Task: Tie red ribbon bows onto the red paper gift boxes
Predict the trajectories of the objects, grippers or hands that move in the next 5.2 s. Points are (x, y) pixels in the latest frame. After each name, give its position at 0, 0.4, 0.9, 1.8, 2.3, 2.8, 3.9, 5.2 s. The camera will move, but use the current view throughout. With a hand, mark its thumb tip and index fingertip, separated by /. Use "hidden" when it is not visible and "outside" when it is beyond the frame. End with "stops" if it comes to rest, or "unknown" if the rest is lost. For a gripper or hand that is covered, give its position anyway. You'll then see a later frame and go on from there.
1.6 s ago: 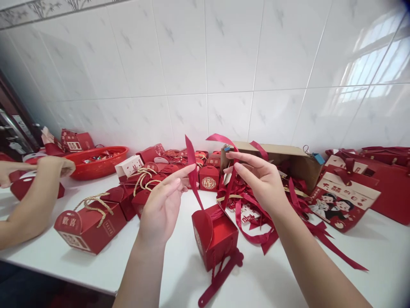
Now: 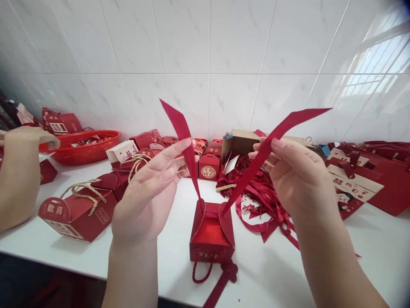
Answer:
small red gift box with red cord handle: (212, 234) (210, 233) (209, 235) (208, 234) (207, 241) (210, 242) (213, 244) (213, 255)
red satin ribbon: (213, 210) (211, 209) (213, 183) (207, 187) (209, 193) (209, 223) (213, 226) (212, 220)
left hand: (173, 168)/(188, 145) (172, 168)/(184, 144) (212, 181)/(221, 179) (196, 167)/(199, 171) (161, 186)/(151, 152) (174, 219)/(177, 207) (198, 224)/(178, 233) (208, 206)/(207, 211)
right hand: (270, 143)/(267, 145) (268, 140)/(262, 146) (227, 164)/(221, 173) (226, 176)/(210, 180) (258, 185)/(251, 180) (270, 213)/(270, 202) (234, 223)/(246, 220) (212, 218)/(209, 217)

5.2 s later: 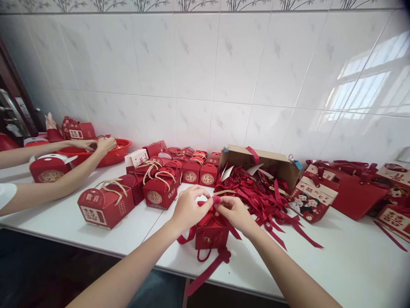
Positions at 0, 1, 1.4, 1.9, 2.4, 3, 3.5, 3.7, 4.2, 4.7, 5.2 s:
red satin ribbon: (212, 208) (208, 204) (216, 195) (214, 200) (209, 204) (211, 205) (215, 201) (217, 206) stops
flat red strip with flower-shaped end: (209, 271) (209, 271) (209, 271) (209, 271) (209, 271) (209, 271) (209, 271) (209, 271) (209, 271) (203, 288) (273, 221)
left hand: (210, 198)/(209, 202) (209, 202)/(204, 209) (223, 181)/(224, 181) (211, 200)/(210, 203) (209, 206)/(208, 205) (211, 204)/(212, 203) (213, 207)/(216, 204) (213, 207)/(216, 207) stops
right hand: (212, 205)/(210, 207) (213, 208)/(208, 209) (211, 204)/(219, 218) (213, 203)/(215, 210) (214, 205)/(214, 203) (213, 206)/(210, 213) (216, 201)/(211, 207) (220, 202)/(216, 208) (227, 203)/(226, 201) (221, 280)/(209, 266) (280, 227)/(276, 228)

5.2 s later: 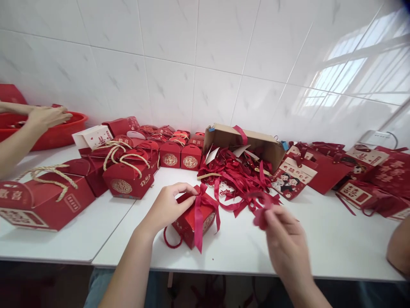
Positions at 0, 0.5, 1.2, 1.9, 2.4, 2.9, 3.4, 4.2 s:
red satin ribbon: (201, 198) (200, 196) (200, 200) (190, 210) (193, 205) (189, 210) (188, 210) (195, 207)
left hand: (195, 196)/(197, 197) (194, 196)/(197, 198) (194, 200)/(200, 201) (190, 199)/(194, 193) (191, 197)/(194, 197) (191, 193)/(192, 198) (186, 202)/(194, 197) (186, 197)/(196, 196)
right hand: (271, 217)/(266, 217) (255, 186)/(257, 176) (204, 192)/(200, 185) (213, 207)/(193, 208) (213, 207)/(194, 205) (211, 211)/(190, 213) (213, 208)/(190, 209) (213, 208)/(191, 212)

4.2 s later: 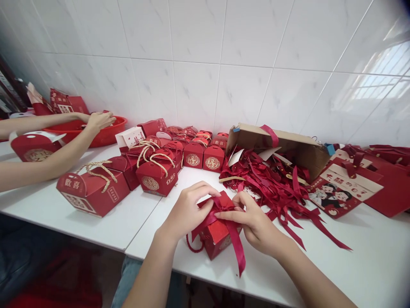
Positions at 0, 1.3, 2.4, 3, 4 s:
small red gift box with red cord handle: (218, 230) (222, 238) stops
red satin ribbon: (219, 211) (222, 221) (225, 221) (233, 218) (237, 221)
left hand: (209, 199)/(221, 200) (212, 217)/(218, 216) (233, 206)/(216, 213) (231, 211)/(209, 213) (232, 217)/(220, 216)
right hand: (238, 214)/(215, 216) (239, 217)/(220, 227) (241, 214)/(224, 228) (246, 207)/(253, 209) (245, 214)/(255, 222)

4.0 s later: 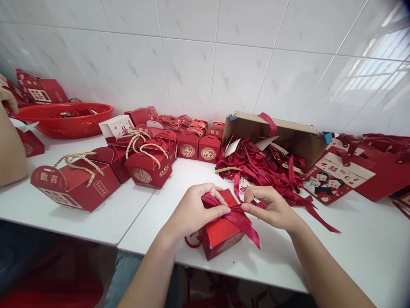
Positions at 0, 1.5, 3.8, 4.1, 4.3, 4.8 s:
red satin ribbon: (234, 212) (216, 209) hidden hidden hidden hidden
small red gift box with gold cord handle: (149, 169) (149, 169) (143, 166) (147, 168) (153, 171) (213, 188)
left hand: (229, 208)/(216, 208) (221, 188)/(212, 202) (156, 168)/(145, 164) (155, 172)/(137, 159) (158, 178)/(149, 162) (196, 201)/(216, 202)
right hand: (242, 205)/(252, 212) (222, 210)/(226, 215) unknown

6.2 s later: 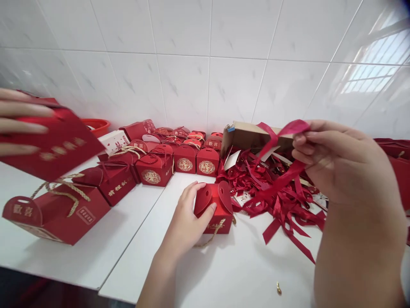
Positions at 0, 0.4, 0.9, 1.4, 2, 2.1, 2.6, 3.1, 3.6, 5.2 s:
small red gift box with gold cord handle: (215, 210) (208, 215) (203, 219) (207, 220) (208, 219) (209, 218) (210, 220) (211, 218) (212, 216) (208, 223)
red satin ribbon: (288, 158) (221, 175) (226, 204) (238, 214) (240, 211) (239, 210) (234, 210) (233, 209) (237, 212) hidden
left hand: (210, 202)/(207, 186) (198, 201)/(208, 187) (200, 201)/(202, 209) (219, 209)/(217, 212) (204, 200)/(210, 198) (205, 201)/(212, 198) (208, 202)/(211, 196) (210, 199)/(213, 196) (210, 196)/(215, 191) (184, 195)/(187, 189)
right hand: (298, 135)/(302, 135) (238, 162)/(250, 182) (240, 222)/(224, 202) (228, 216)/(232, 219) (247, 207)/(259, 211) (245, 207)/(256, 211) (237, 203)/(244, 207) (230, 204)/(242, 206) (228, 205)/(240, 206) unknown

